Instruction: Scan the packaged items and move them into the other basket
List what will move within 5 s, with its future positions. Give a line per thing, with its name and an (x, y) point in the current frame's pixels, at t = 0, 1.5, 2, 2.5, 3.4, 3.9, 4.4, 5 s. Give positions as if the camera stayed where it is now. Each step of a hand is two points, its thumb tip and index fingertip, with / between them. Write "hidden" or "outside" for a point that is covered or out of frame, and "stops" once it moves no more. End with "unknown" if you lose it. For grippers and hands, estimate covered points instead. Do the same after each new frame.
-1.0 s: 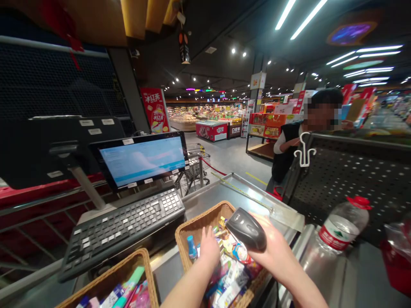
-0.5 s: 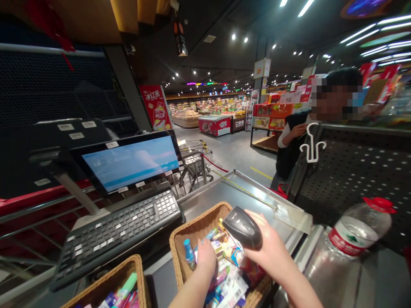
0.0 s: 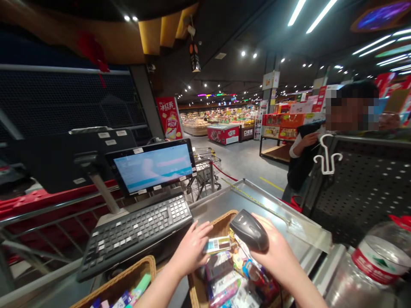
black handheld barcode scanner: hidden (134, 299) outside outside (239, 257) (266, 234) (254, 226) (247, 228)
small gold and blue box: (217, 245) (102, 266) (90, 288) outside hidden hidden hidden hidden
left hand: (208, 255)/(210, 245) (78, 290)/(87, 271) outside/(70, 298) outside (214, 284)/(216, 252) unknown

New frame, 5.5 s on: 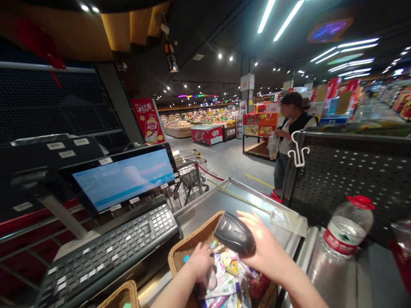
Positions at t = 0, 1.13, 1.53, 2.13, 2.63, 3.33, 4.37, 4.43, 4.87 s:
black handheld barcode scanner: (234, 234) (233, 249) (222, 256) (209, 254) (157, 297) outside outside outside outside
egg-shaped candy: (211, 279) hidden hidden (170, 251) (111, 253) (48, 297) outside outside outside
right hand: (239, 253)/(227, 229) (242, 271)/(224, 240) (231, 281)/(216, 255) (219, 281)/(202, 252) outside/(145, 299) outside outside outside outside

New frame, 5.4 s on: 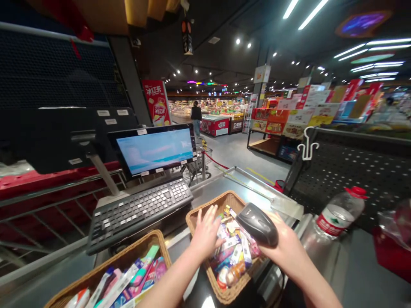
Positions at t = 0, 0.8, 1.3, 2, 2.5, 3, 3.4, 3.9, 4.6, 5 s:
black handheld barcode scanner: (257, 225) (263, 206) (264, 208) (258, 208) (226, 199) (202, 213) (178, 227) (167, 243) (140, 272) (139, 279)
small pink wrapped lollipop: hidden hidden hidden (228, 217) (194, 196) (162, 192) (150, 198) (136, 211) (112, 239) (98, 305)
left hand: (224, 241)/(222, 219) (235, 230)/(236, 218) (237, 230)/(237, 217) (221, 226)/(222, 217) (180, 206)/(185, 198) (143, 208)/(149, 198) (131, 215)/(138, 202) (121, 226)/(129, 210) (86, 268)/(94, 249) outside
right hand: (256, 239)/(249, 218) (266, 219)/(257, 202) (266, 220)/(256, 203) (256, 218)/(251, 202) (232, 213)/(221, 194) unknown

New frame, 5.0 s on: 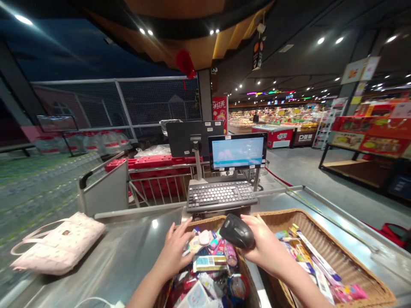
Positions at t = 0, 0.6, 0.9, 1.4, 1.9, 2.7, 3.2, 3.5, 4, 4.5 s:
black handheld barcode scanner: (237, 232) (282, 223) (330, 224) (359, 228) (358, 224) (329, 215) (296, 212) (284, 213) (269, 225) (254, 239)
small pink wrapped lollipop: (202, 240) hidden hidden hidden hidden hidden hidden hidden (222, 249) hidden
white and purple candy stick pack: hidden hidden hidden hidden (295, 247) (275, 198) (250, 197) (240, 197) (226, 206) (213, 265)
left hand: (190, 250)/(196, 239) (217, 253)/(220, 231) (279, 251)/(278, 230) (288, 256)/(295, 255) (297, 261)/(299, 257) (270, 198)/(269, 204) (245, 196)/(243, 202) (235, 197)/(233, 203) (222, 206)/(220, 213) (206, 267)/(207, 273)
right hand: (246, 248)/(235, 240) (290, 241)/(273, 217) (334, 238)/(319, 216) (367, 244)/(351, 221) (363, 239)/(349, 219) (337, 231)/(321, 206) (309, 228)/(289, 207) (298, 230)/(277, 210) (282, 240)/(264, 224) (268, 256)/(251, 243)

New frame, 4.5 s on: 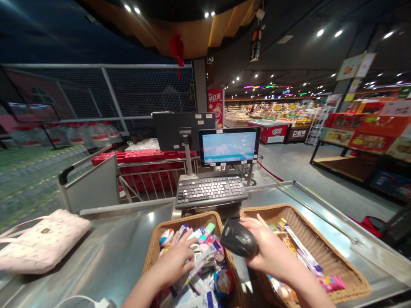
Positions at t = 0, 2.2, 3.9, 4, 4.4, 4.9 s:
black handheld barcode scanner: (239, 239) (326, 221) (343, 228) (341, 227) (324, 219) (286, 213)
white and purple candy stick pack: hidden (289, 244) (296, 243) (283, 226) (270, 203) (242, 194)
left hand: (191, 265)/(192, 272) (281, 234)/(279, 233) (283, 240)/(280, 242) (276, 228)/(274, 229) (258, 204)/(253, 212) (229, 194)/(225, 204)
right hand: (252, 256)/(236, 242) (332, 237)/(319, 216) (348, 245)/(332, 221) (348, 244)/(332, 219) (332, 236)/(315, 211) (300, 231)/(280, 211)

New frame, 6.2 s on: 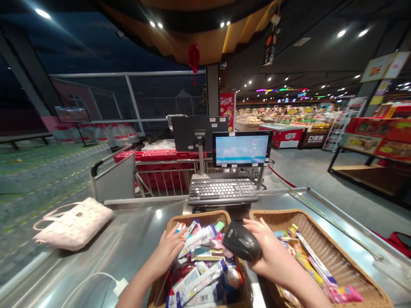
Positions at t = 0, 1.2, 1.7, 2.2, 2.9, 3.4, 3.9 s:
black handheld barcode scanner: (241, 241) (360, 239) (365, 234) (358, 229) (328, 214) (294, 212) (272, 220)
white and purple candy stick pack: hidden hidden hidden (311, 230) (282, 210) (256, 194) (233, 194)
right hand: (251, 260)/(235, 241) (365, 256)/(349, 226) (369, 248)/(355, 222) (358, 241)/(346, 218) (336, 230)/(319, 206) (306, 227)/(287, 207) (284, 236)/(264, 213)

